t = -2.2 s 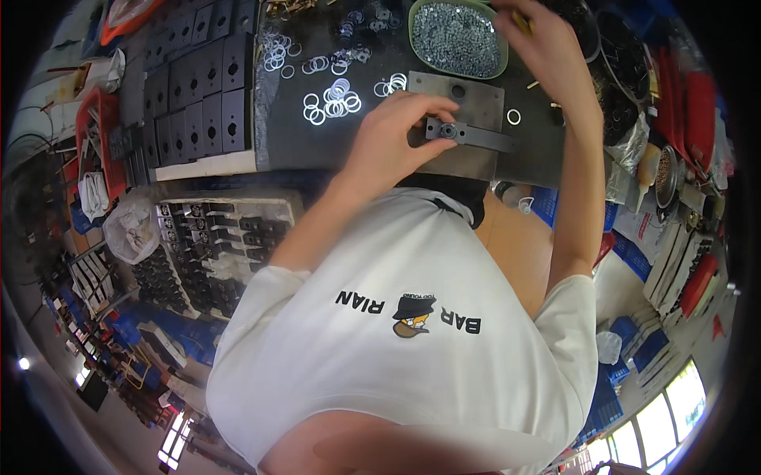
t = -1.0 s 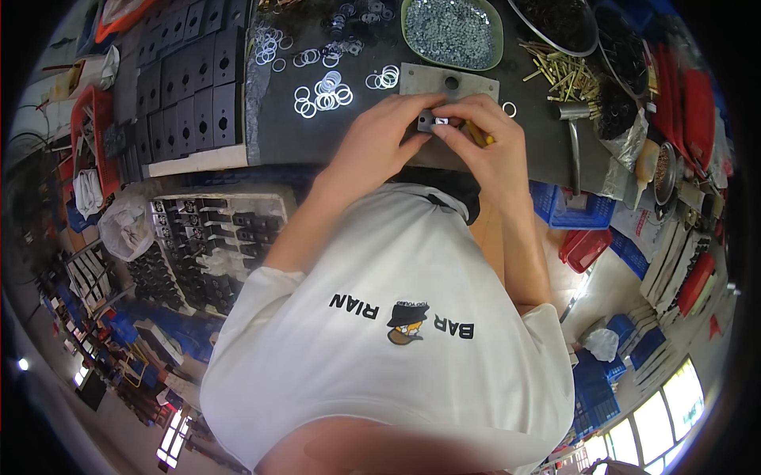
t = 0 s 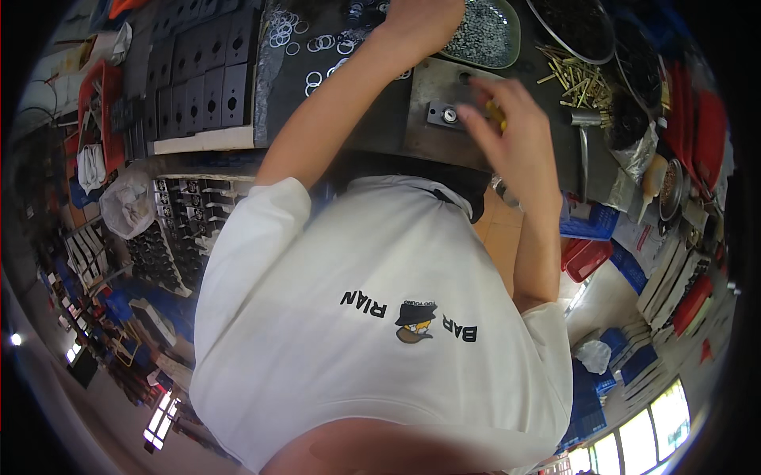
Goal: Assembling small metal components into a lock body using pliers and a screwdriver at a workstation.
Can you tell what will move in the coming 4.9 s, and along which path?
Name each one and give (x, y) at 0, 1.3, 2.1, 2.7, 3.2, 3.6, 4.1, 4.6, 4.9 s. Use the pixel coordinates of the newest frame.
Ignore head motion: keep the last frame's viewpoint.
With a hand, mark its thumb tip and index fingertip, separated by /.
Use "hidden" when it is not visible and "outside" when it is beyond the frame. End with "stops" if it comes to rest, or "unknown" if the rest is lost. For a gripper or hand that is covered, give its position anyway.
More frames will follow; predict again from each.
grey metal lever handle: (449, 116) (459, 119) (465, 106) (438, 156) stops
yellow-handled pliers: (495, 114) (512, 134) (513, 146) (535, 153) (548, 158) (573, 161) (540, 202) (477, 191) (485, 227)
dark rectangular lock plate: hidden hidden hidden hidden hidden (171, 57) (457, 112) (461, 172) (466, 139)
small silver lock cylinder: (449, 115) (448, 114) (457, 96) stops
left hand: (441, 14)/(437, 16) (434, 118)/(435, 109) (455, 121)/(454, 87) (362, 77)/(364, 48) (184, 62)/(158, 64) (164, 73)/(170, 74) (449, 155)/(444, 54) (458, 166)/(489, 103) (456, 224)/(512, 188)
right hand: (469, 106)/(477, 83) (484, 114)/(483, 106) (483, 129)/(474, 117) (587, 41)/(589, 42) (538, 146)/(539, 145) (612, 166)/(586, 128) (608, 273)/(551, 252) (455, 302)/(468, 282) (485, 345)/(508, 314)

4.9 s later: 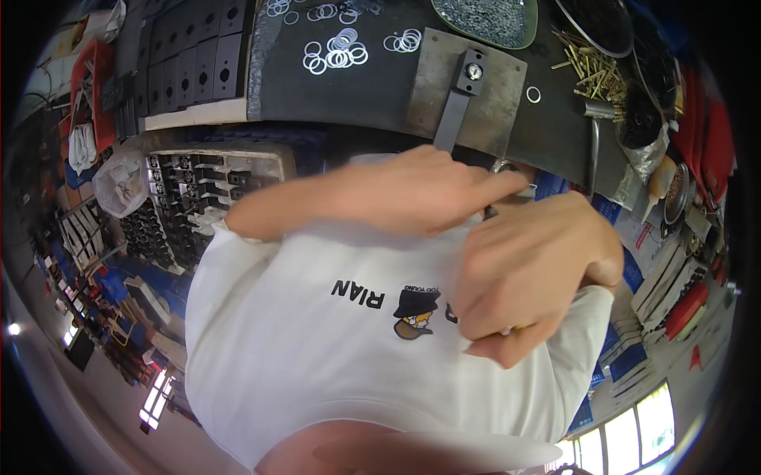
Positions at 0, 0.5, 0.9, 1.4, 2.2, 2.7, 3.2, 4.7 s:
yellow-handled pliers: (492, 216) (532, 75) (534, 65) (550, 99) (565, 145) (502, 19) hidden (543, 117)
dark rectangular lock plate: (477, 119) (480, 67) (479, 67) (468, 69) stops
left hand: (460, 209)/(521, 176) (488, 91)/(474, 35) (489, 104)/(484, 35) (456, 83)/(437, 25) outside (432, 0)/outside outside/(441, 1) outside
right hand: (486, 344)/(511, 312) (502, 53)/(509, 44) (501, 48)/(508, 43) (591, 70)/(607, 72) (557, 135)/(558, 129) outside outside (542, 77)/(525, 70)

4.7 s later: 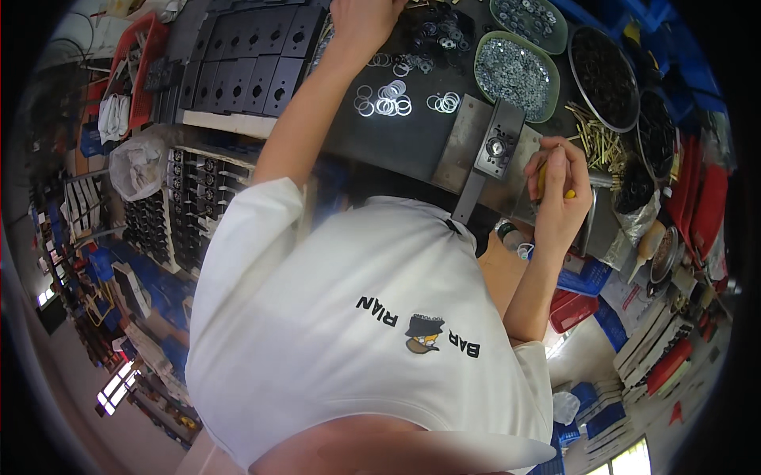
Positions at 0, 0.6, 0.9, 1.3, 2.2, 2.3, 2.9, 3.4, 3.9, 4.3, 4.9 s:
grey metal lever handle: (473, 190) (473, 190) (473, 190) (473, 190) (473, 190) (473, 190) (467, 202) (466, 201) (468, 203) (467, 207) (474, 214)
yellow-handled pliers: (549, 183) (546, 176) (534, 175) (527, 178) (529, 182) (531, 176) (528, 176) (550, 145) (554, 143) (557, 141) hidden
brass spindle with round base: hidden hidden hidden (465, 112) (515, 148) (512, 147) (498, 145) (497, 146) (502, 148) (501, 149) (508, 139)
left hand: outside (386, 2)/outside outside (455, 118)/(463, 89) (501, 151)/(510, 134) (496, 148)/(506, 132) (498, 162)/(506, 96) (493, 159)/(500, 99) (501, 160)/(504, 97) (497, 162)/(504, 100) (500, 180)/(488, 92)
right hand: (553, 150)/(540, 142) (522, 142)/(522, 133) (511, 142)/(514, 134) (505, 151)/(513, 150) (508, 157)/(512, 140) (511, 159)/(517, 140) (508, 156)/(515, 143) (619, 117)/(584, 130) (639, 146)/(595, 155) (589, 92)/(561, 130) (626, 184)/(628, 180)

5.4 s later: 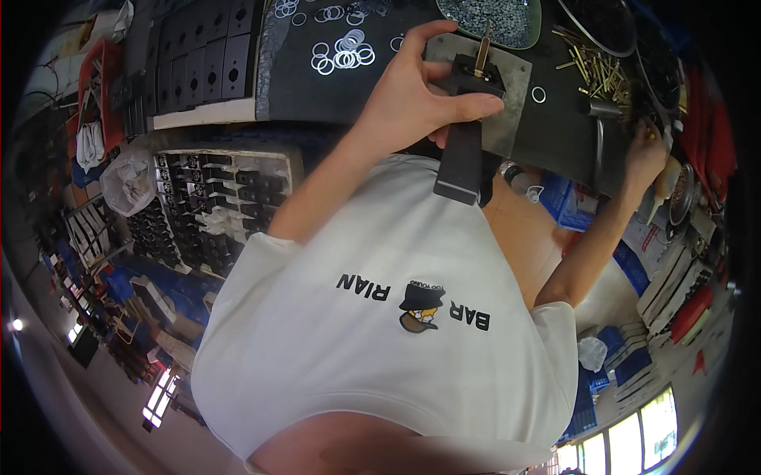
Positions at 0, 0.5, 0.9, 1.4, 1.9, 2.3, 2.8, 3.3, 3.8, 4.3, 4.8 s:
grey metal lever handle: (461, 157) (456, 146) (458, 133) (458, 133) (458, 133) (458, 133) (458, 133) (455, 147) stops
yellow-handled pliers: hidden hidden (629, 153) (599, 155) (593, 149) (583, 133) (574, 114) (521, 63) (504, 46) (550, 40) (548, 42)
dark rectangular lock plate: (477, 81) (475, 71) stops
brass spindle with round base: (482, 59) (475, 78) (476, 75) (476, 75) (476, 75) (476, 75) (476, 75) (474, 75) (470, 75) (480, 78) (474, 76)
left hand: (494, 112)/(444, 34) (481, 122)/(473, 22) (396, 51)/(395, 33) (393, 40)/(388, 26) (390, 38)/(386, 26) (455, 76)/(461, 57) (475, 92)/(479, 69) (475, 91)/(450, 19) (466, 88)/(454, 21) (467, 90)/(454, 21) (474, 91)/(461, 23)
right hand: (642, 119)/(646, 118) (645, 122)/(646, 123) (607, 125)/(611, 120) (628, 149)/(617, 125) (630, 164)/(618, 131) (625, 141)/(607, 118) (609, 113)/(578, 101) (570, 75)/(516, 48) outside/(491, 17) outside (612, 15)/(565, 42)

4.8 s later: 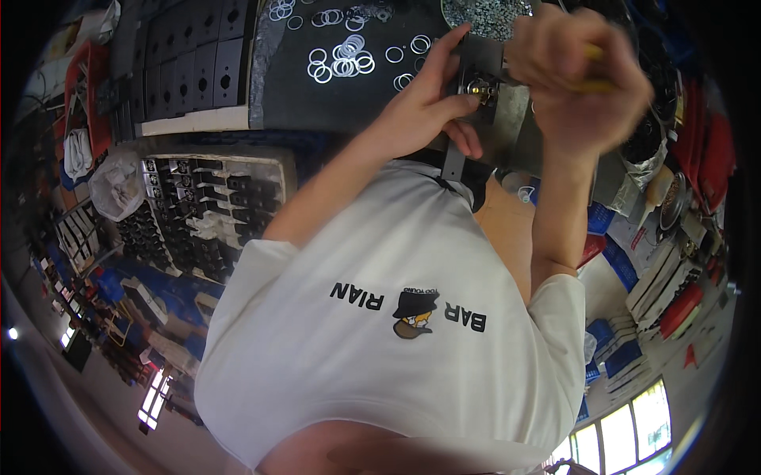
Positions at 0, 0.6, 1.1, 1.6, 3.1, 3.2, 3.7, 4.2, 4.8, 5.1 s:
yellow-handled pliers: (565, 74) (638, 131) (572, 80) (537, 61) (520, 80) (523, 73) (508, 70) (516, 77) (525, 80) (540, 83)
left hand: (476, 105)/(466, 32) (471, 103)/(462, 30) (475, 104)/(467, 32) (476, 104)/(464, 33) (475, 103)/(465, 32) (475, 104)/(464, 34) (476, 104)/(465, 32) (476, 101)/(464, 33) (477, 106)/(464, 33) (486, 119)/(466, 31)
right hand: (633, 53)/(583, 76) (648, 94)/(600, 100) (644, 53)/(580, 55) (617, 56)/outside (575, 75)/(515, 65) (575, 69)/(514, 67) (580, 65)/(493, 4) (573, 75)/(495, 46) (585, 117)/(509, 99) (609, 118)/(528, 105)

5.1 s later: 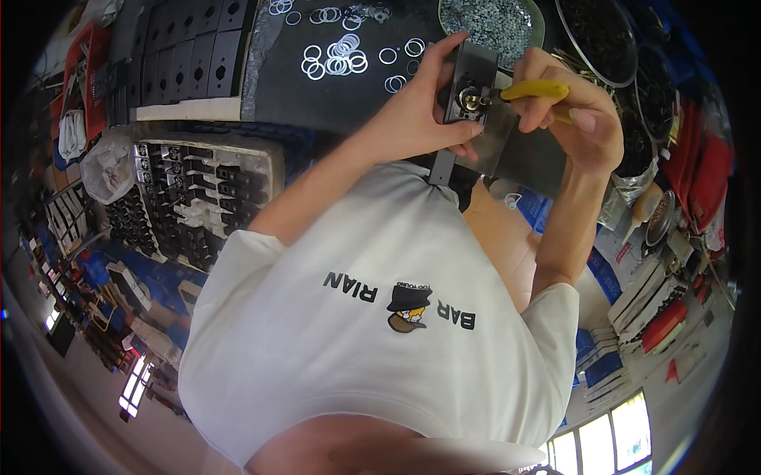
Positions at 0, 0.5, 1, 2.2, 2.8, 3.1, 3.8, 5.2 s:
grey metal lever handle: (442, 166) (438, 170) (394, 152) (448, 155) stops
yellow-handled pliers: (528, 95) (533, 105) (537, 111) (554, 151) (550, 141) (548, 143) (552, 138) (554, 139)
dark rectangular lock plate: (471, 87) (479, 94) (481, 99) (479, 89) (478, 90) (478, 90) (478, 90) (463, 86)
silver ring washer: hidden hidden hidden hidden hidden (352, 41) (497, 106) (464, 98)
left hand: (474, 127)/(461, 39) (477, 137)/(478, 49) (469, 138)/(494, 67) (471, 104)/(474, 86) (315, 26)/(309, 20) (353, 45)/(346, 30) (485, 117)/(491, 98) (462, 104)/(446, 38)
right hand: (595, 134)/(514, 117) (583, 143)/(509, 103) (576, 152)/(509, 101) (564, 156)/(536, 130) (564, 150)/(537, 128) (562, 149)/(535, 127) (561, 151)/(534, 127) (627, 138)/(589, 89)

